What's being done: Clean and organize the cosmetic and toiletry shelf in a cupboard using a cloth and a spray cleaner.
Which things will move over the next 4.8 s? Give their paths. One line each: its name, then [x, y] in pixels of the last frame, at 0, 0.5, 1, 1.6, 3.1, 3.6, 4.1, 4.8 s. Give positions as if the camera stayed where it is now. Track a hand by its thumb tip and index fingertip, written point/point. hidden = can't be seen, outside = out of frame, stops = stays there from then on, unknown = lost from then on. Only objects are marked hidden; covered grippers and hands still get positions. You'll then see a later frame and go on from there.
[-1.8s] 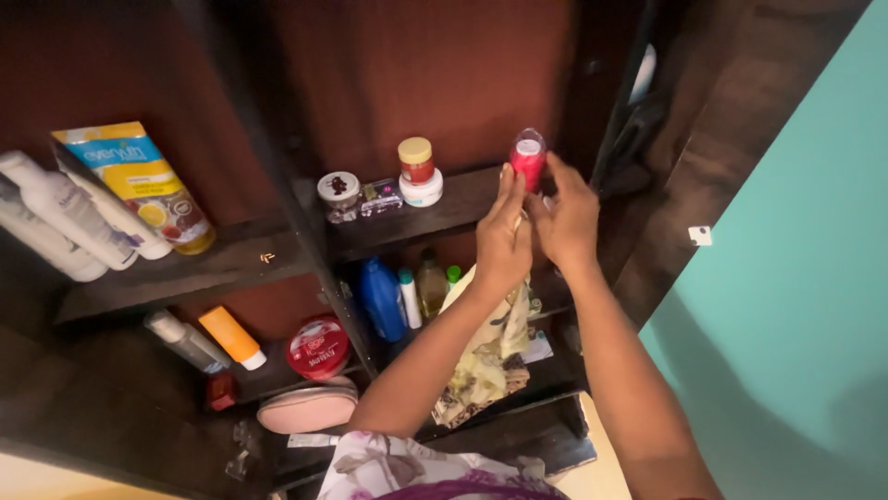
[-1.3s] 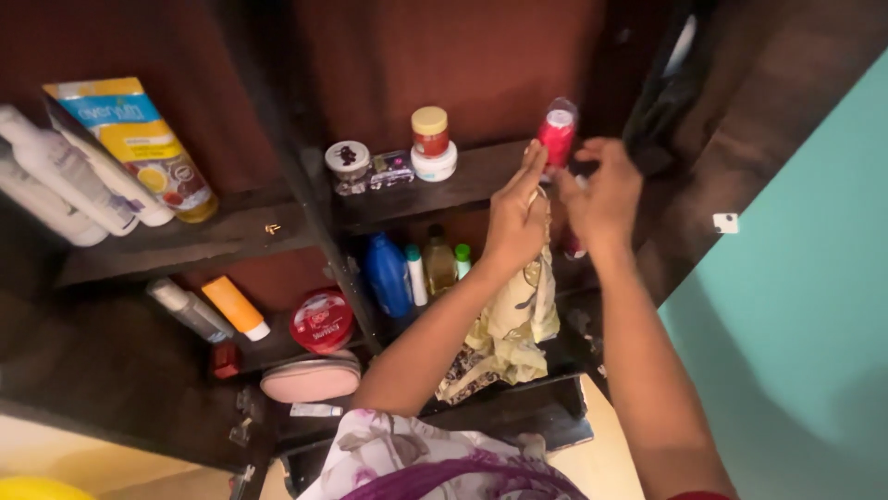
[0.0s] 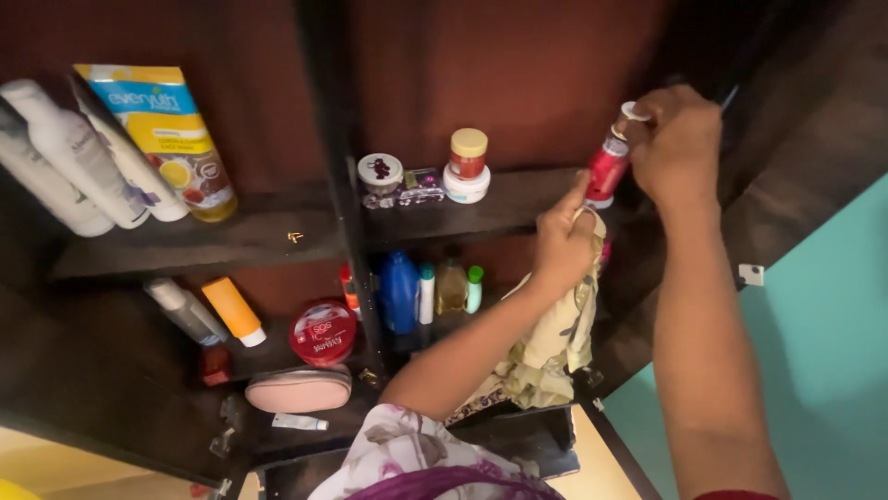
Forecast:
pale yellow patterned cloth: [558, 331] [571, 319] [571, 324] [526, 332] [458, 332] [354, 439] [309, 445] [272, 443]
left hand: [585, 214]/[587, 172] [602, 204]/[605, 163] [605, 202]/[608, 160] [560, 191]/[566, 153] [427, 313]/[428, 281] [344, 426]/[297, 402] [283, 433]/[253, 400] [229, 412]/[205, 396]
right hand: [631, 125]/[637, 115] [627, 120]/[627, 109] [643, 114]/[637, 103] [576, 241]/[565, 200] [432, 247]/[441, 234] [305, 390]/[310, 377] [257, 403]/[254, 386] [216, 384]/[206, 369]

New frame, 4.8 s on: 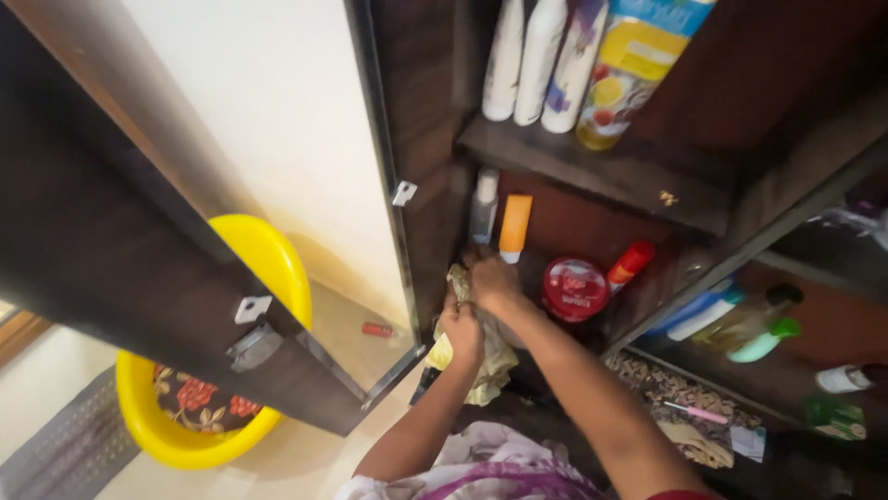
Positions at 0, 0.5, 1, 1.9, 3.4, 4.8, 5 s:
pale yellow patterned cloth: [479, 347] [489, 340] [496, 341] [760, 458] [760, 458] outside outside
small dark red box: [473, 268] [468, 272] [502, 289] [858, 194] [761, 219] stops
left hand: [469, 303]/[455, 278] [469, 301]/[458, 273] [497, 339]/[471, 292] outside [805, 350]/[831, 307] outside outside/[628, 469]
right hand: [471, 275]/[468, 258] [468, 281]/[467, 256] [496, 300]/[506, 268] outside [862, 322]/outside outside outside/[632, 497]

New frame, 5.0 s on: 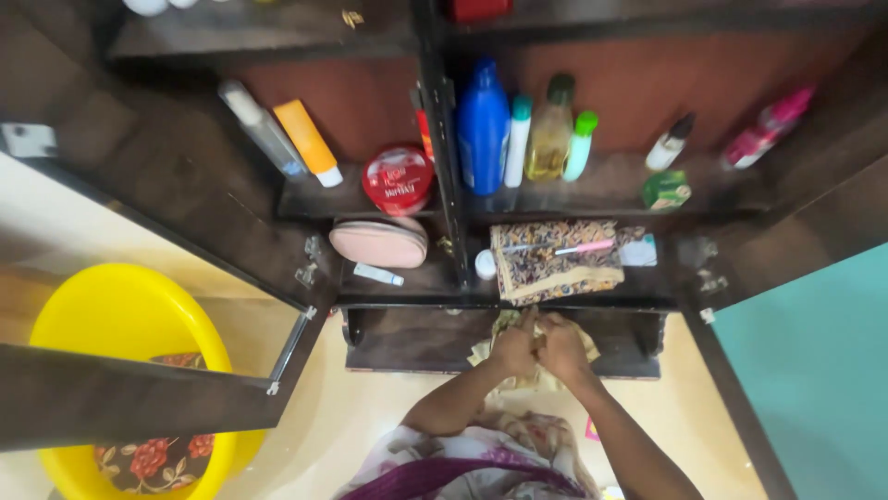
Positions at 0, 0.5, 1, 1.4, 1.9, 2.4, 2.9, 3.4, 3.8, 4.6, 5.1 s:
pale yellow patterned cloth: [534, 347] [465, 304] [448, 338] [412, 370] [279, 302] [182, 282] [198, 253] [269, 264] [296, 255] [255, 230] [205, 213]
left hand: [537, 352]/[530, 307] [452, 238]/[451, 218] [413, 224]/[367, 175] [428, 325]/[380, 241] [263, 177]/[222, 133] [156, 188]/[120, 150] [161, 185]/[126, 146] [279, 158]/[268, 121] [312, 159]/[298, 118] [221, 167]/[217, 149] [179, 169]/[182, 148]
right hand: [539, 347]/[537, 328] [510, 283]/[502, 256] [499, 290]/[479, 291] [428, 275]/[419, 222] [193, 102]/[145, 52] [120, 103]/[79, 55] [114, 91]/[101, 73] [235, 79]/[230, 46] [279, 81]/[287, 53] [139, 93]/[104, 57] [98, 92]/[81, 87]

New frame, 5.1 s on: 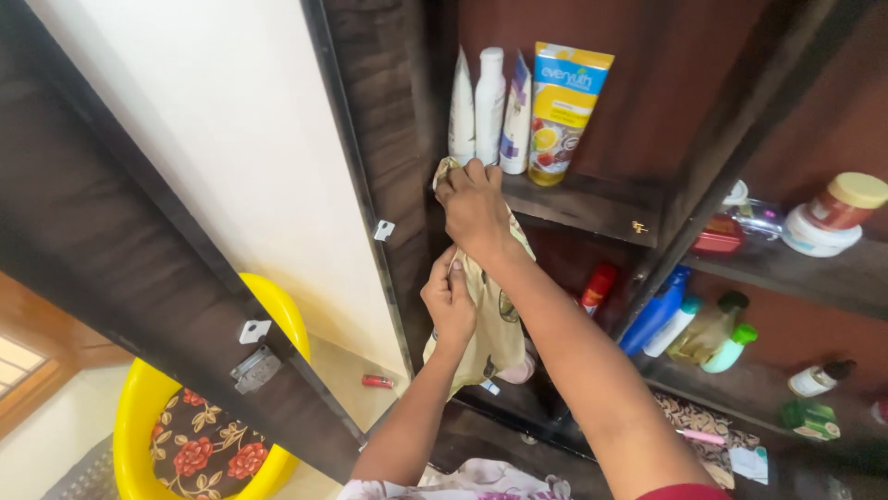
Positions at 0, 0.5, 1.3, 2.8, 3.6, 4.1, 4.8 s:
pale yellow patterned cloth: [486, 308] [535, 357] [525, 354] [549, 420] [513, 417] [512, 403] [527, 422]
left hand: [456, 262]/[460, 246] [515, 286]/[518, 269] [524, 248]/[517, 224] [525, 373]/[534, 350] [536, 361]/[537, 341] [568, 375]/[554, 335] [566, 344]/[568, 315]
right hand: [451, 201]/[441, 194] [517, 220]/[510, 215] [533, 231]/[537, 209] [560, 342]/[553, 331] [556, 364]/[555, 363] [568, 364]/[565, 359] [559, 371]/[559, 370]

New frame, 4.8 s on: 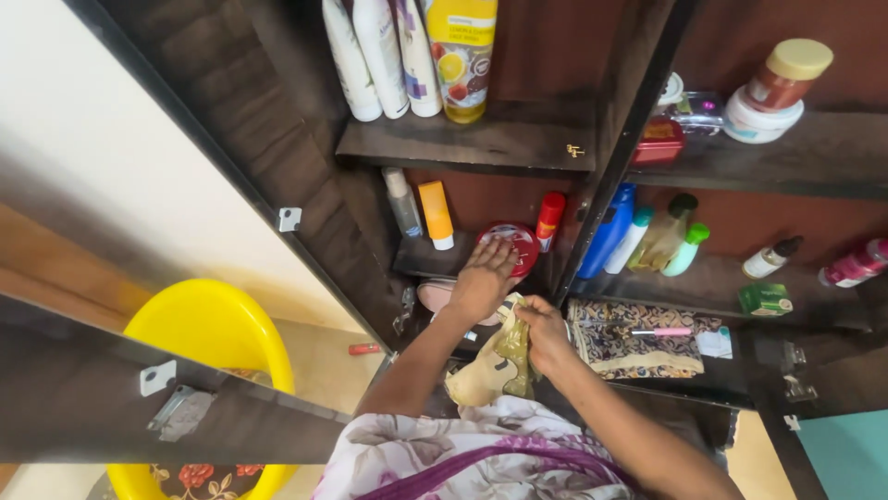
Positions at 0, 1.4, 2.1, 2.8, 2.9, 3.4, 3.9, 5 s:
pale yellow patterned cloth: [495, 364] [474, 365] [482, 367] [491, 370] [489, 375] [494, 376] [480, 349] [429, 306]
round red cream jar: [509, 250] [526, 262] stops
slim red spray can: [549, 219] [521, 214] [544, 218] stops
left hand: [516, 279]/[513, 250] [529, 220]/[510, 202] [526, 249]/[519, 228] [499, 306]/[497, 285] [493, 321]/[490, 300] [487, 339]/[483, 327] [483, 250]/[492, 227] [401, 244]/[407, 221]
right hand: [516, 307]/[516, 306] [479, 300]/[477, 295] [499, 298]/[491, 286] [498, 304]/[490, 295] [493, 320]/[487, 312] [511, 327]/[504, 317] [475, 270]/[488, 215] [381, 193]/[370, 161]

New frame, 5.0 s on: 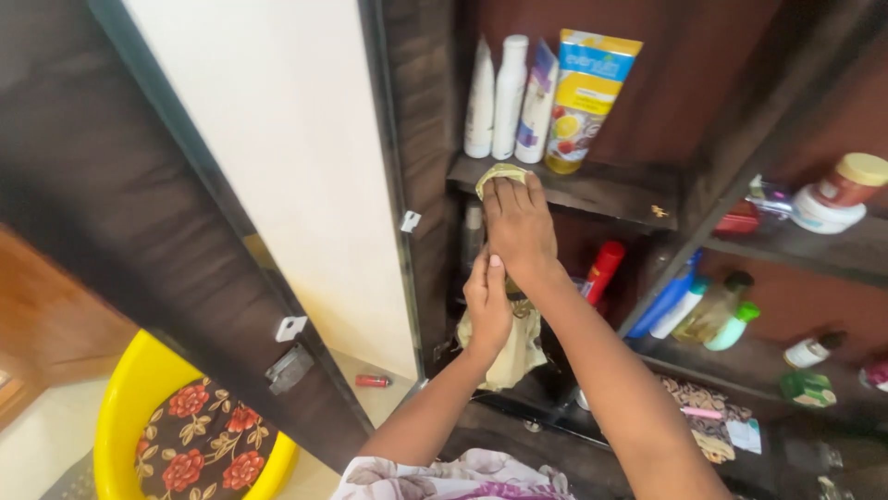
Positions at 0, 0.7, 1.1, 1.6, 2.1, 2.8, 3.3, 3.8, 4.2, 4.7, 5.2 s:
pale yellow patterned cloth: [511, 319] [568, 364] [570, 330] [612, 437] [649, 491] outside [585, 484] [548, 473] [537, 462] [533, 456] [533, 456]
left hand: [496, 259]/[501, 241] [549, 279]/[550, 258] [551, 302]/[557, 285] [602, 450]/[600, 444] [634, 498]/[625, 499] outside/[627, 496] [579, 489]/[587, 478] [549, 489]/[555, 469] [561, 479]/[563, 473] [585, 492]/[591, 469] [595, 492]/[599, 473]
right hand: [490, 211]/[489, 181] [552, 221]/[564, 197] [541, 225]/[539, 201] [644, 410]/[634, 406] [682, 471]/[680, 466] [646, 494]/[634, 471] outside/[601, 496] outside [562, 495]/[567, 497] [570, 482]/[572, 469] outside

